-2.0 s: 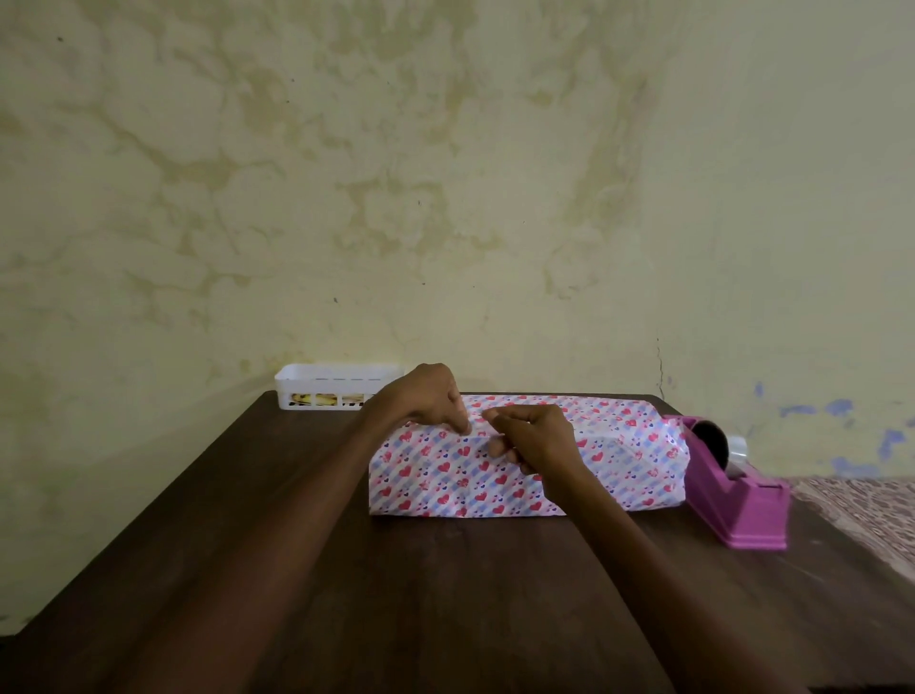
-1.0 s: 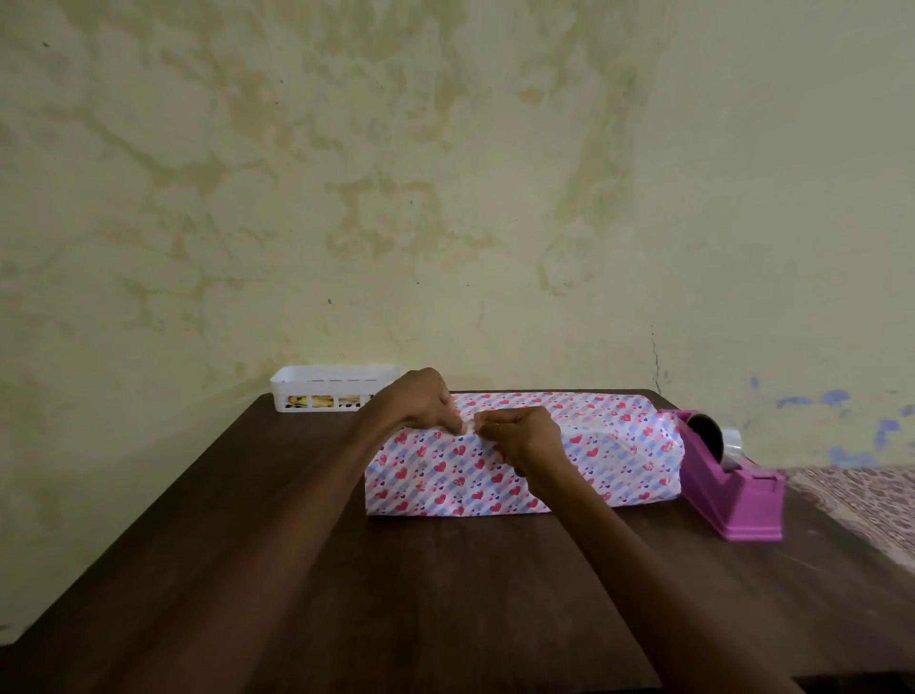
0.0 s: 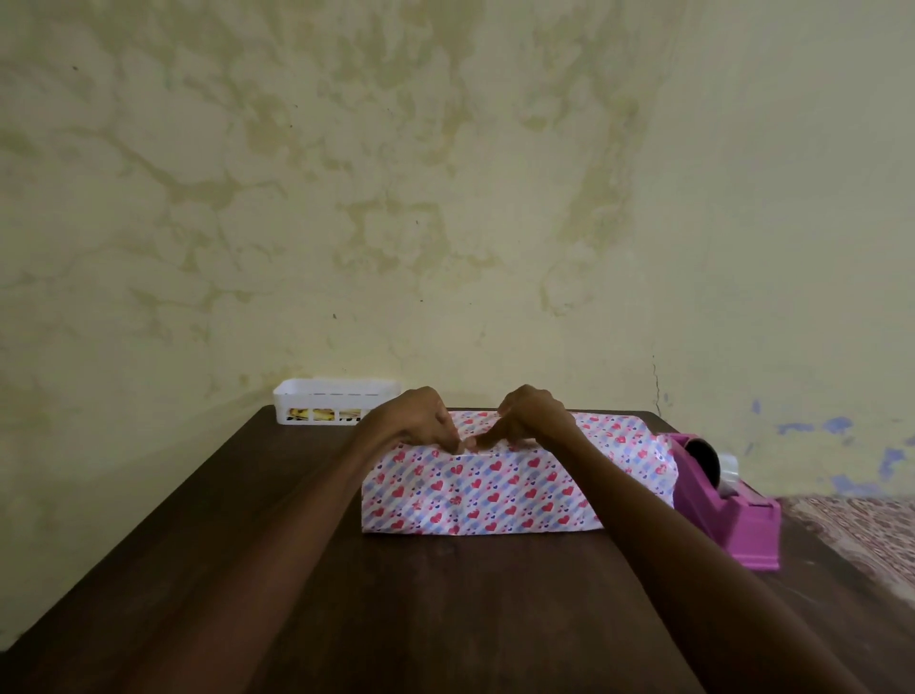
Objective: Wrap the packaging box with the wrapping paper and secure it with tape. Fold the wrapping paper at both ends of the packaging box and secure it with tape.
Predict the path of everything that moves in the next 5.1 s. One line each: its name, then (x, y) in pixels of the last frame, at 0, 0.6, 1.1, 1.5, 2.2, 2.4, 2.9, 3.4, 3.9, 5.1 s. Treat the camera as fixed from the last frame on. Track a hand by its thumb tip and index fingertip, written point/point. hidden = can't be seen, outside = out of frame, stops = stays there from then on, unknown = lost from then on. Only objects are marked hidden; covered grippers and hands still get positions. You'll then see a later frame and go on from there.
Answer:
box wrapped in heart-patterned paper: (516, 475) (516, 476) (517, 473) (523, 475) (500, 319) (510, 345) (544, 374) (554, 381) (555, 385) (558, 393)
left hand: (460, 447)/(454, 440) (461, 447)/(450, 443) (457, 427)/(450, 409) (484, 451)/(476, 468) (461, 322)/(447, 298) (444, 345)/(446, 319) (496, 394)/(485, 359) (530, 399)/(487, 365) (535, 420)/(496, 382) (514, 423)/(497, 381)
right hand: (464, 445)/(501, 421) (468, 446)/(475, 401) (462, 430)/(468, 403) (462, 421)/(485, 403) (512, 346)/(542, 297) (526, 374)/(552, 335) (554, 377)/(583, 374) (553, 390)/(593, 383) (548, 405)/(595, 390) (566, 401)/(597, 386)

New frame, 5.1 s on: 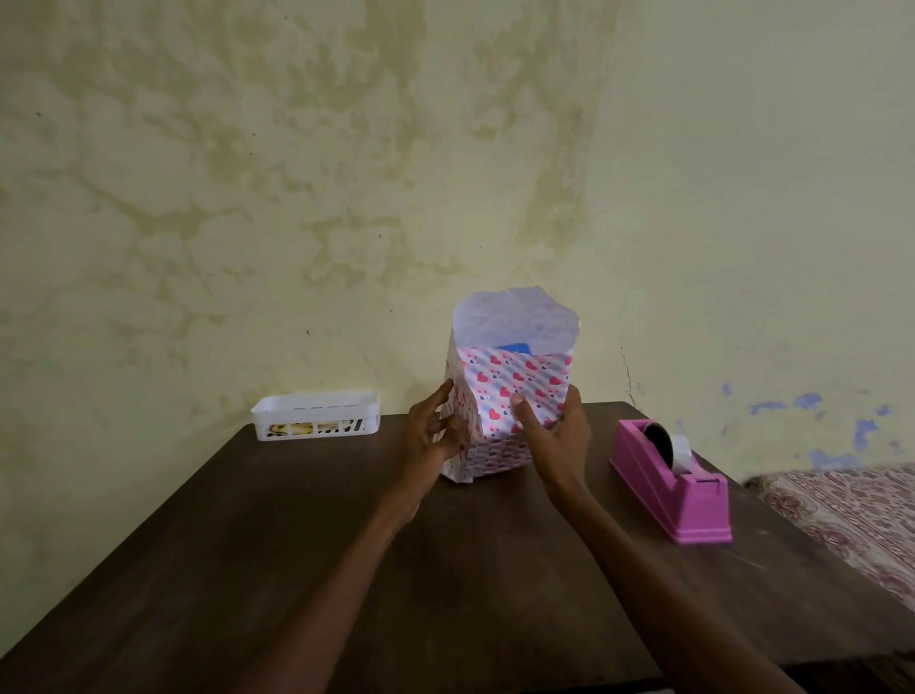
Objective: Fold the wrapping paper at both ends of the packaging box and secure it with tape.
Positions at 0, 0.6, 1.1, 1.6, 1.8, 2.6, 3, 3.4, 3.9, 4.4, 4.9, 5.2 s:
box wrapped in heart-patterned paper: (508, 389) (505, 390) (482, 406) (457, 415) (458, 429) (465, 414) (464, 418) (478, 405) stops
left hand: (468, 420)/(451, 382) (502, 447)/(450, 372) (462, 452)/(443, 455) (415, 445)/(389, 429) (392, 465)/(367, 438) (415, 443)/(387, 432) (400, 444)/(380, 442) (387, 463)/(402, 407) (408, 446)/(423, 433) (415, 448)/(425, 448) (434, 446)/(448, 424) (402, 444)/(418, 444)
right hand: (514, 396)/(546, 379) (500, 398)/(545, 377) (492, 475)/(515, 392) (468, 456)/(505, 365) (472, 454)/(505, 382) unknown

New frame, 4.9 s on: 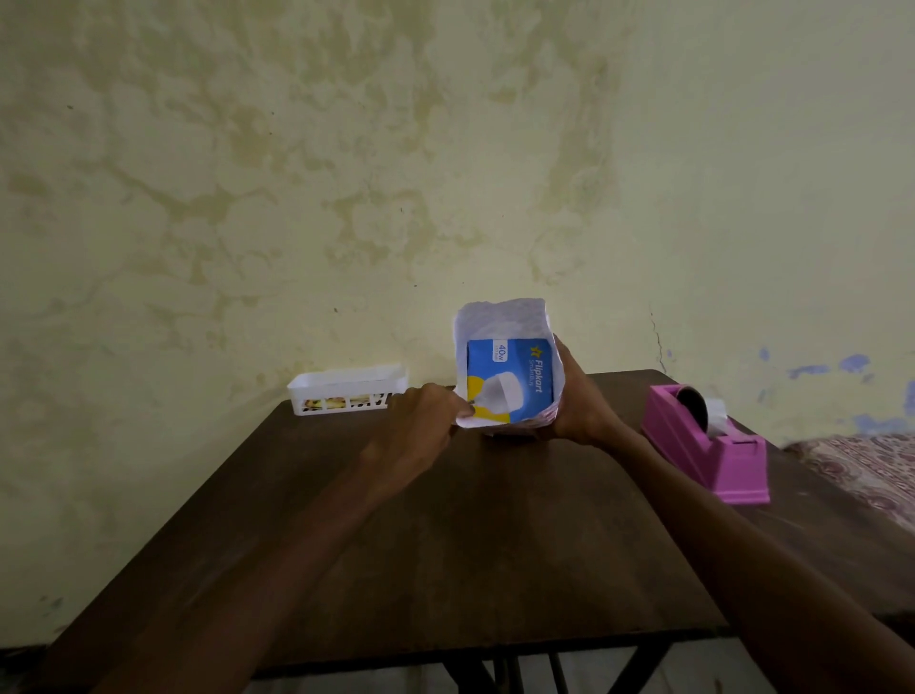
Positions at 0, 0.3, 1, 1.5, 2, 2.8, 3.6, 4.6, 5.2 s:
box wrapped in heart-patterned paper: (509, 373) (504, 373) (521, 366) (523, 359) (513, 339) (517, 329) (528, 346) (531, 355) (532, 358)
left hand: (465, 413)/(477, 391) (434, 411)/(449, 411) (458, 406)/(435, 335) (484, 368)/(469, 355) (463, 322)/(451, 315) (487, 329)/(474, 309) (488, 358)/(489, 337) (502, 380)/(490, 352) (488, 363)/(492, 354)
right hand: (508, 415)/(527, 336) (506, 415)/(532, 328) (542, 410)/(548, 357) (537, 402)/(547, 326) (521, 346)/(543, 292) (522, 334)/(530, 298) (531, 343)/(549, 325) (533, 356)/(556, 332) (531, 357)/(559, 335)

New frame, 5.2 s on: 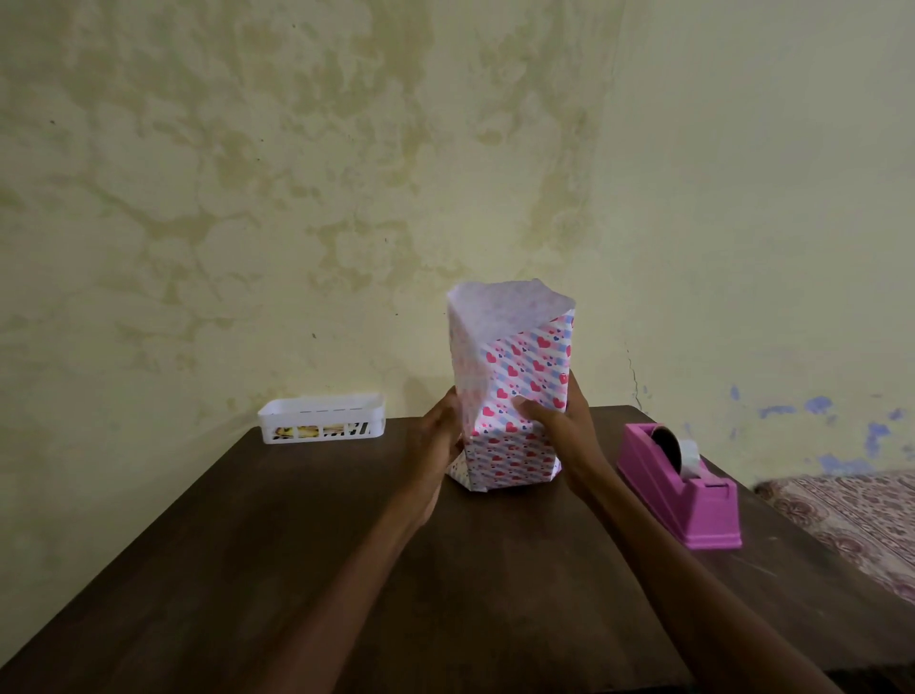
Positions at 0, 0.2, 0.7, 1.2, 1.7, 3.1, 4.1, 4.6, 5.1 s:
box wrapped in heart-patterned paper: (509, 395) (510, 395) (510, 395) (512, 397) (511, 400) (521, 431) (505, 409) (494, 392) (491, 395)
left hand: (465, 399)/(470, 390) (460, 406)/(463, 393) (477, 413)/(464, 387) (496, 408)/(457, 375) (508, 413)/(456, 380) (496, 395)/(486, 387) (475, 379)/(465, 370) (453, 359)/(440, 359) (450, 361)/(438, 365)
right hand: (508, 395)/(537, 373) (510, 393)/(538, 373) (526, 379)/(540, 366) (531, 387)/(541, 371) (552, 370)/(538, 368) (559, 419)/(549, 401) (537, 381)/(535, 371) (522, 363)/(521, 356) (531, 370)/(524, 364)

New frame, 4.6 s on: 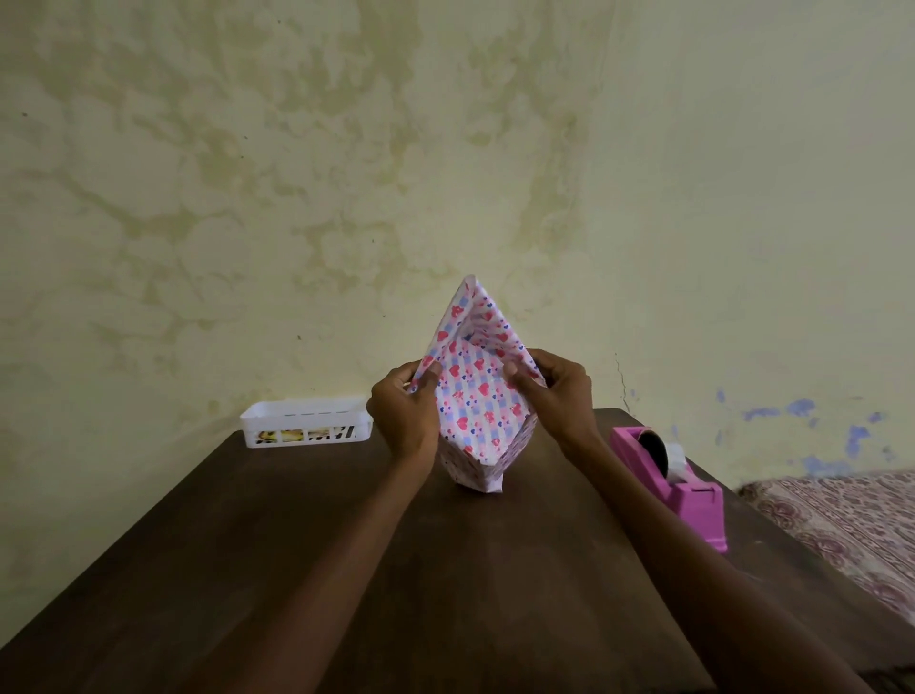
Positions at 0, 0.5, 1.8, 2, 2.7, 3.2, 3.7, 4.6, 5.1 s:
box wrapped in heart-patterned paper: (480, 396) (477, 400) (465, 425) (469, 425) (477, 414) (502, 407) (508, 407) stops
left hand: (438, 363)/(426, 363) (436, 365)/(424, 369) (426, 376)/(421, 374) (436, 381)/(426, 362) (479, 416)/(399, 384) (523, 424)/(462, 378) (522, 420)/(482, 383) (473, 399)/(459, 397) (480, 400)/(444, 376)
right hand: (509, 367)/(508, 360) (518, 374)/(511, 368) (511, 388)/(490, 373) (517, 389)/(495, 377) (524, 382)/(512, 365) (549, 378)/(542, 369) (552, 376)/(543, 372) (565, 374)/(553, 373) (569, 381)/(555, 375)

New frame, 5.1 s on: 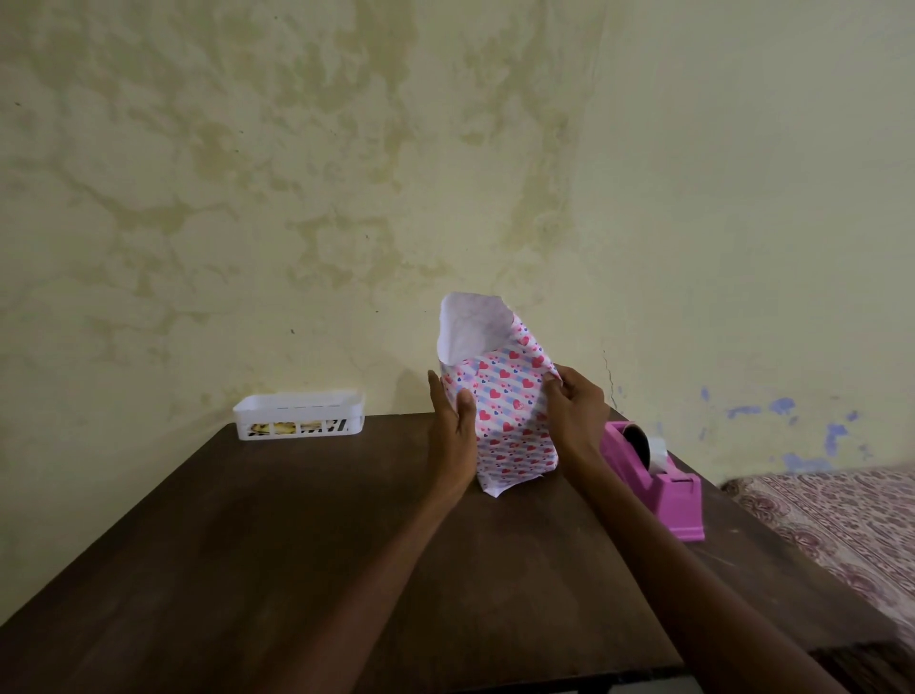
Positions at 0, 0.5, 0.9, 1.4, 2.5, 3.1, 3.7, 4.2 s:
box wrapped in heart-patterned paper: (502, 398) (505, 399) (503, 397) (509, 395) (517, 399) (530, 408) stops
left hand: (469, 391)/(435, 369) (464, 396)/(449, 380) (470, 395)/(444, 363) (537, 412)/(477, 365) (511, 400)/(466, 369) (521, 435)/(474, 380) (522, 460)/(478, 370) (517, 442)/(465, 373)
right hand: (555, 375)/(543, 369) (558, 375)/(545, 375) (555, 376)/(546, 368) (556, 363)/(542, 369) (515, 385)/(557, 373) (544, 387)/(571, 387) stops

